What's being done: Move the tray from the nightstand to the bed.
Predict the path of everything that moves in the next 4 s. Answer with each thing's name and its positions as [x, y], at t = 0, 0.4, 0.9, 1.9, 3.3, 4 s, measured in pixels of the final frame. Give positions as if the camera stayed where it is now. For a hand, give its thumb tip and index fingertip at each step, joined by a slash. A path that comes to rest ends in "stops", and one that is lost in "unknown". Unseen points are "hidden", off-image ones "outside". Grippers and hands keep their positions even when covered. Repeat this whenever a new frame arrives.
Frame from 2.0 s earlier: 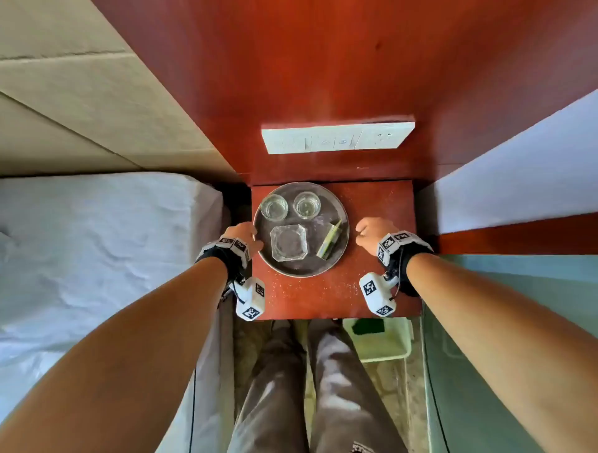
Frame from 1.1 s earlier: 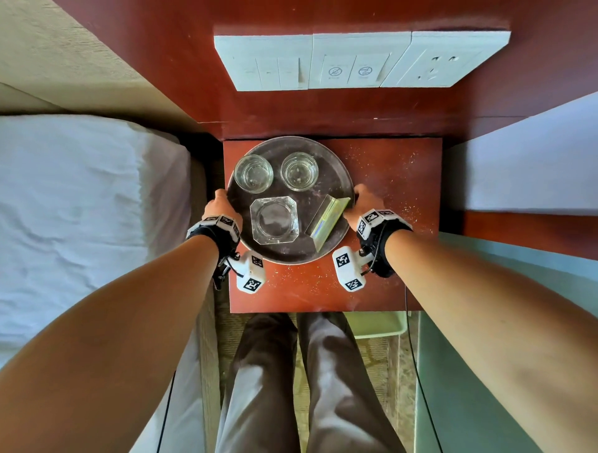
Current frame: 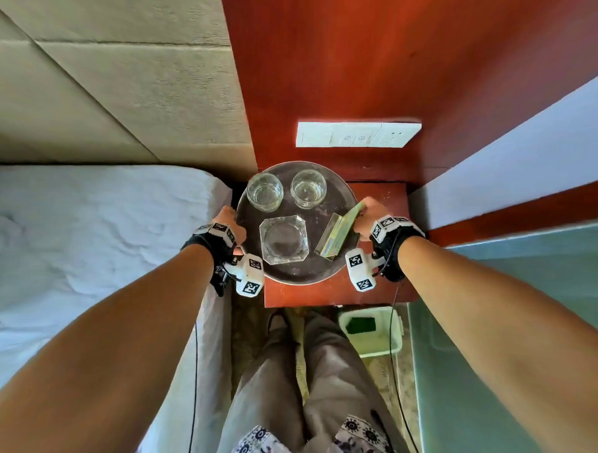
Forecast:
round metal tray with glassware: [298, 222] [248, 242] [136, 346] outside [71, 445] [71, 445]
left hand: [240, 239]/[239, 220] [180, 279]/[177, 256] [66, 438]/[54, 416] outside outside outside/[61, 450]
right hand: [356, 225]/[357, 218] [321, 223]/[317, 219] [205, 286]/[198, 277] [38, 427]/[29, 420] [52, 426]/[46, 416] [155, 396]/[138, 380]

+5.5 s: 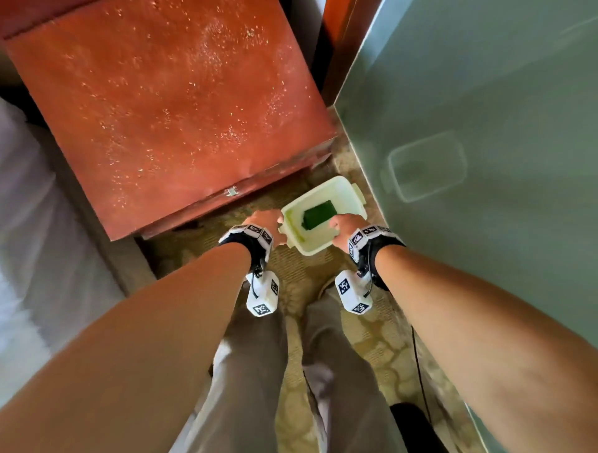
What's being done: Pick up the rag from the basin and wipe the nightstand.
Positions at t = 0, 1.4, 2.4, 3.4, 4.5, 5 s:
green rag: [319, 215] [324, 218] [285, 172] [173, 16] outside outside
left hand: [285, 237]/[281, 222] [315, 221]/[311, 220] [271, 166]/[268, 167] [58, 5]/[88, 4] [193, 53]/outside [199, 62]/outside
right hand: [340, 239]/[331, 224] [333, 222]/[335, 210] [300, 167]/[291, 146] [167, 19]/[180, 7] outside outside

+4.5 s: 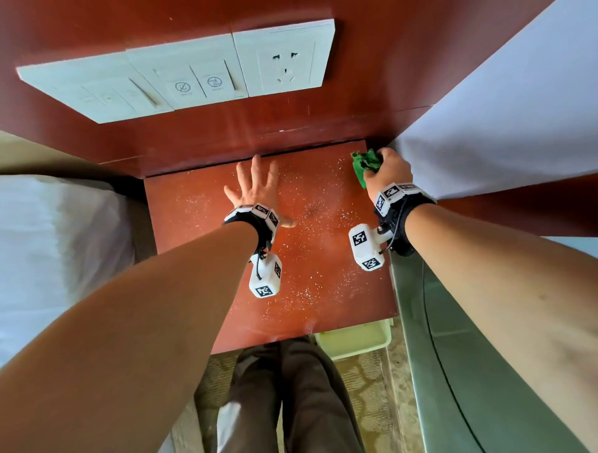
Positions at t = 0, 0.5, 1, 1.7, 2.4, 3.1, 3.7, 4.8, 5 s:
green rag: [365, 165] [356, 145] [340, 198] [359, 144] [345, 177] [366, 213] [363, 144] [323, 184] [345, 153]
left hand: [296, 228]/[271, 162] [297, 230]/[271, 168] [297, 230]/[272, 167] [298, 230]/[273, 167] [298, 229]/[273, 167] [298, 230]/[273, 167] [298, 229]/[272, 168] [298, 226]/[267, 166] [279, 223]/[245, 165]
right hand: [371, 169]/[380, 153] [367, 151]/[362, 135] [352, 199]/[338, 190] [366, 153]/[368, 143] [356, 178]/[341, 170] [378, 208]/[363, 203] [371, 152]/[374, 152] [330, 187]/[324, 178] [349, 159]/[355, 153]

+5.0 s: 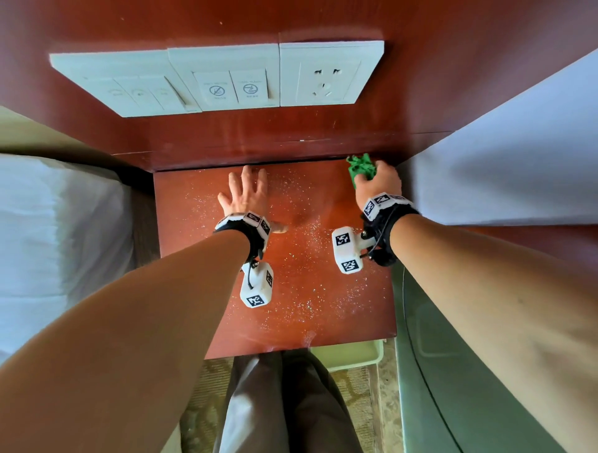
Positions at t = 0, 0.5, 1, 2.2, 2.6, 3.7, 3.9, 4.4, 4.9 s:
green rag: [361, 167] [344, 163] [317, 218] [300, 226] [334, 173] [289, 231] [303, 185] [295, 169] [274, 234]
left hand: [288, 231]/[259, 169] [274, 240]/[247, 172] [275, 239]/[247, 172] [275, 240]/[247, 172] [275, 240]/[247, 172] [272, 241]/[248, 172] [259, 240]/[238, 172] [231, 252]/[215, 180] [233, 252]/[215, 179]
right hand: [364, 174]/[370, 169] [350, 173]/[352, 161] [328, 218]/[311, 209] [309, 223]/[291, 215] [335, 177]/[340, 169] [301, 229]/[281, 223] [307, 189]/[305, 181] [304, 176]/[307, 160] [287, 227]/[268, 220]

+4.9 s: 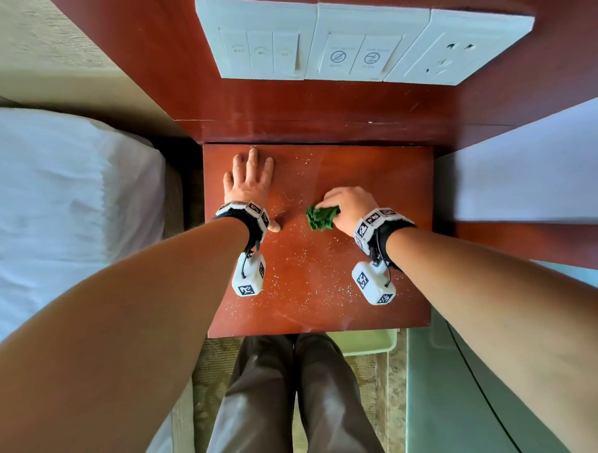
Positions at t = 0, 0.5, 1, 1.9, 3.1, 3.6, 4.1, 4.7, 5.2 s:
green rag: [321, 218] [365, 157] [315, 158] [341, 158] [289, 212] [321, 152] [279, 158] [271, 229] [293, 165]
left hand: [279, 232]/[267, 156] [278, 231]/[266, 156] [278, 231]/[267, 157] [261, 229]/[246, 156] [245, 238]/[235, 161] [247, 237]/[235, 161] [247, 238]/[235, 162] [246, 235]/[234, 161] [239, 241]/[217, 167]
right hand: [336, 211]/[316, 203] [374, 164]/[381, 150] [328, 165]/[323, 146] [347, 165]/[351, 151] [299, 208]/[282, 201] [329, 161]/[332, 144] [294, 167]/[286, 147] [281, 229]/[266, 220] [300, 175]/[305, 160]

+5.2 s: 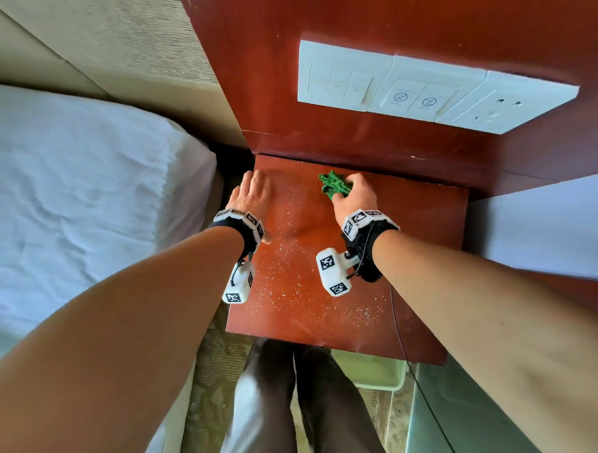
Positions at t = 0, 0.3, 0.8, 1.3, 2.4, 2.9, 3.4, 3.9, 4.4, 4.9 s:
green rag: [335, 184] [337, 173] [300, 201] [338, 178] [279, 237] [321, 228] [409, 263] [465, 286] [462, 259] [446, 259]
left hand: [273, 244]/[266, 176] [269, 246]/[270, 175] [268, 246]/[268, 175] [268, 246]/[268, 176] [269, 247]/[268, 174] [277, 246]/[278, 187] [338, 288]/[339, 225] [385, 322]/[389, 255] stops
right hand: [340, 193]/[346, 181] [344, 183]/[349, 169] [314, 205]/[297, 191] [341, 186]/[348, 173] [290, 234]/[276, 227] [330, 230]/[325, 215] [421, 272]/[421, 253] [474, 299]/[472, 280] [477, 271]/[473, 250] [461, 266]/[451, 248]

